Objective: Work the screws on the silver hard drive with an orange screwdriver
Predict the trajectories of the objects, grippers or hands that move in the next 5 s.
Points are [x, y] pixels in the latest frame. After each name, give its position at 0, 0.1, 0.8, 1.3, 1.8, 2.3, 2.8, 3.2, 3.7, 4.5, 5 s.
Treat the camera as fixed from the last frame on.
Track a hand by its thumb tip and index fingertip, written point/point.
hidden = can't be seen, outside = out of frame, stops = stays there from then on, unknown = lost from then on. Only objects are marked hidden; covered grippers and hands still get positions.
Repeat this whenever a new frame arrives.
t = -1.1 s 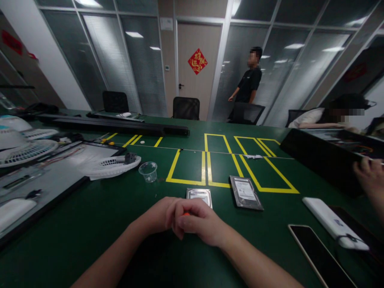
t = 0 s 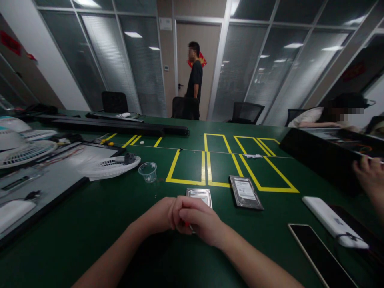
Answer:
orange-handled screwdriver: [187, 223] [187, 218] [186, 216] [186, 219] [187, 220] [187, 214] [186, 219] [187, 212] [186, 216] [187, 210] [187, 208]
right hand: [177, 216]/[180, 223] [183, 210]/[180, 228] [183, 210]/[187, 230] [176, 223]/[182, 217] [179, 214]/[183, 219] [184, 202]/[185, 222] [177, 213]/[179, 210] [183, 203]/[179, 216] [176, 209]/[181, 209] [173, 214]/[181, 212] [174, 212]/[183, 211]

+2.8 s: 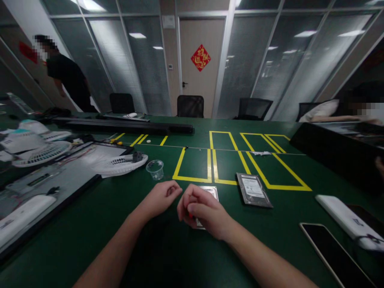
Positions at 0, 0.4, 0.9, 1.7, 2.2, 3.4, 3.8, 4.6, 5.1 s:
orange-handled screwdriver: [193, 214] [194, 208] [194, 212] [194, 206] [195, 204] [193, 207] stops
left hand: [181, 195]/[180, 196] [159, 188]/[160, 189] [160, 192]/[165, 191] [160, 187]/[161, 191] [160, 193]/[162, 194] [164, 195]/[164, 195] [172, 187]/[169, 189] [174, 192]/[174, 192] [175, 193]/[175, 194]
right hand: [185, 209]/[187, 206] [190, 199]/[187, 212] [184, 205]/[188, 205] [181, 209]/[189, 208] [181, 208]/[190, 207] [190, 197]/[187, 215] [190, 197]/[187, 214] [187, 201]/[193, 205] [189, 197]/[191, 209]

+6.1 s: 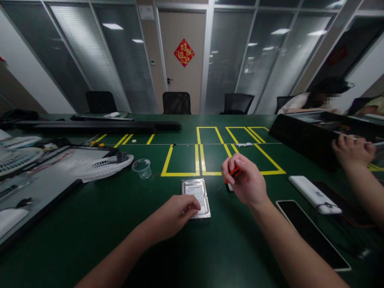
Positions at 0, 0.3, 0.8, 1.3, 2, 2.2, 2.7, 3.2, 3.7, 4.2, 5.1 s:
orange-handled screwdriver: [233, 174] [240, 180] [239, 183] [239, 183] [236, 183] [237, 183] [237, 183] [236, 182] [236, 182] [235, 182] [239, 181]
left hand: [197, 212]/[199, 215] [207, 212]/[208, 218] [211, 215]/[212, 221] [210, 216]/[211, 221] [209, 218]/[210, 220] [210, 219]/[211, 220] [209, 217]/[210, 221] [208, 218]/[210, 222] [208, 219]/[210, 221] [208, 216]/[210, 219] [208, 210]/[209, 210]
right hand: [234, 158]/[234, 170] [240, 167]/[241, 177] [237, 170]/[237, 179] [237, 170]/[238, 178] [237, 171]/[237, 179] [237, 170]/[237, 179] [236, 171]/[236, 179] [235, 170]/[235, 179] [234, 170]/[235, 179] [235, 170]/[235, 179] [239, 169]/[239, 179]

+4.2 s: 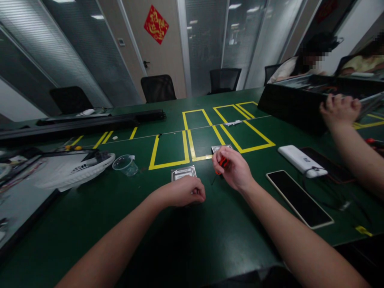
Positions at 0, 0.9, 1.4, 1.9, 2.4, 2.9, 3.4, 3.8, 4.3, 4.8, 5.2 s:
orange-handled screwdriver: [221, 163] [224, 162] [219, 166] [203, 164] [215, 163] [211, 171] [208, 171] [209, 170] [207, 170] [202, 171] [200, 171]
left hand: [201, 200]/[202, 203] [199, 195]/[200, 194] [185, 214]/[194, 195] [186, 205]/[192, 190] [179, 208]/[186, 180] [181, 206]/[190, 183] stops
right hand: [219, 150]/[221, 160] [223, 148]/[225, 159] [223, 151]/[221, 166] [206, 146]/[203, 161] [225, 144]/[216, 158] [215, 157]/[208, 172] [211, 157]/[206, 173] [212, 157]/[207, 173] [211, 157]/[206, 173] [207, 161]/[197, 172] [203, 163]/[195, 170]

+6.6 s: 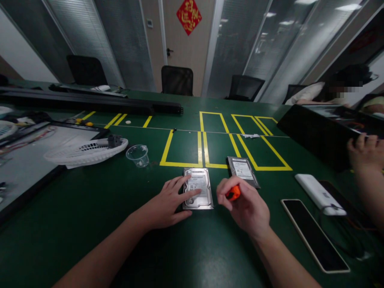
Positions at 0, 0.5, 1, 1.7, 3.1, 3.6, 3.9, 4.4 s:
right hand: [239, 183]/[224, 193] [240, 186]/[226, 196] [237, 188]/[228, 195] [241, 185]/[225, 199] [238, 190]/[230, 198] [244, 187]/[229, 201] [238, 192]/[235, 193] [236, 194]/[233, 194]

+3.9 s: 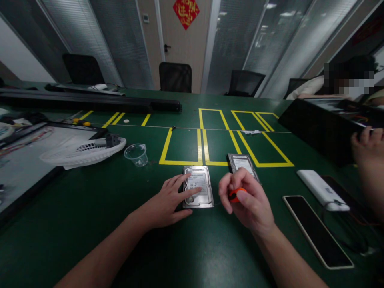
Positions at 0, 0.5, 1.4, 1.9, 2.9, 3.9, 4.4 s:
right hand: [239, 191]/[236, 191] [237, 192]/[234, 192] [245, 184]/[232, 192] [239, 189]/[234, 191] [234, 192]/[232, 194] [244, 188]/[230, 203] [236, 190]/[229, 191]

